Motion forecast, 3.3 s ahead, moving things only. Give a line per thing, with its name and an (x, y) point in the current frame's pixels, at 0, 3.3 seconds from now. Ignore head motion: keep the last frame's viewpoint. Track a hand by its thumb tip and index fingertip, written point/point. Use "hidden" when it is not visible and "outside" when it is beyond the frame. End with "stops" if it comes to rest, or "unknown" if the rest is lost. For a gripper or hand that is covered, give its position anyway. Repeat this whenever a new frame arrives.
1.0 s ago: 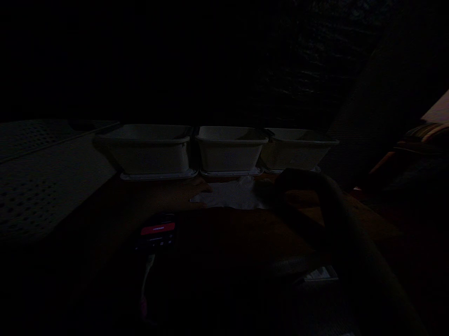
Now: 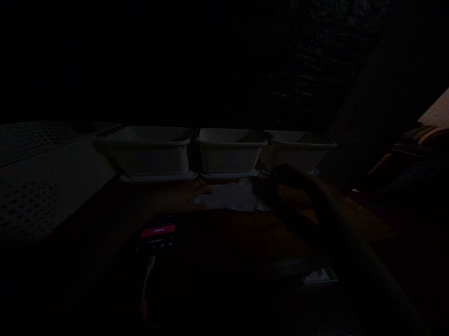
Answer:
right hand: (273, 178)/(271, 181) (244, 180)/(243, 176)

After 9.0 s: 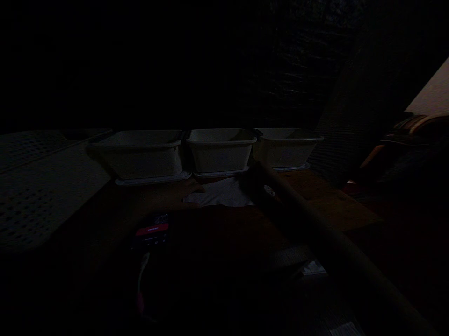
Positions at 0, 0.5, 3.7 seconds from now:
white cloth: (225, 193) (225, 194) (235, 190)

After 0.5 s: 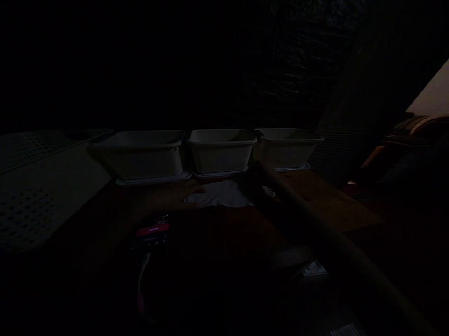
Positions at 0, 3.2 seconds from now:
white cloth: (225, 194) (235, 191)
right hand: (247, 173)/(249, 172) (203, 202)/(200, 183)

